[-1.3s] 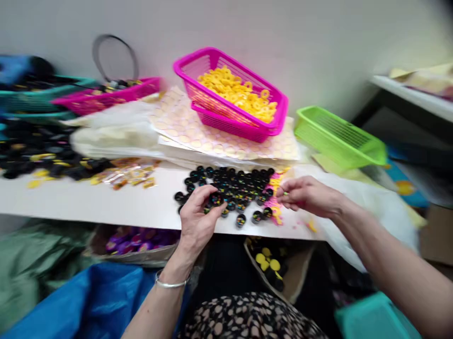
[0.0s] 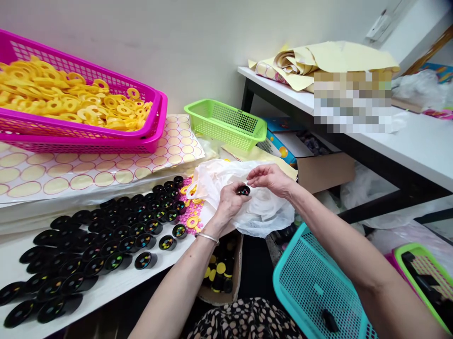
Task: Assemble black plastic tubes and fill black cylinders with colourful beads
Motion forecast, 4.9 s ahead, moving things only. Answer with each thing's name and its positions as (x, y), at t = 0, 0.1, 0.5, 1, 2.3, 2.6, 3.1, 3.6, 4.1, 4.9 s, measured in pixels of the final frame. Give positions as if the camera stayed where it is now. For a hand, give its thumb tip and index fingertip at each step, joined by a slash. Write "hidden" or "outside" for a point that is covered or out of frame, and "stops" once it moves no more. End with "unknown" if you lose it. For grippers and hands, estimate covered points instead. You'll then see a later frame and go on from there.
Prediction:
black plastic cylinder: (243, 190) (243, 190) (244, 189) (251, 185) (233, 211) (141, 286) (115, 281) (120, 277) stops
white plastic bag: (251, 202) (251, 202) (251, 202) (251, 202) (251, 202) (246, 199) (245, 199) (243, 199) (244, 195) (241, 194)
small pink scoop: hidden (253, 183) (258, 188) (260, 187) (246, 216) hidden hidden hidden hidden hidden
left hand: (250, 197)/(250, 187) (250, 197)/(251, 187) (255, 194)/(253, 184) (230, 173)/(239, 183) (242, 216)/(238, 202) (159, 277)/(142, 268) (132, 272)/(104, 272) (198, 276)/(186, 261) (244, 202)/(236, 196) (243, 203)/(235, 195)
right hand: (254, 185)/(249, 177) (256, 189)/(244, 179) (253, 197)/(240, 176) (251, 193)/(247, 178) (241, 219)/(236, 200) (262, 198)/(257, 196) (255, 200)/(260, 186) (282, 192)/(278, 191) (280, 198)/(287, 187) (244, 203)/(241, 199)

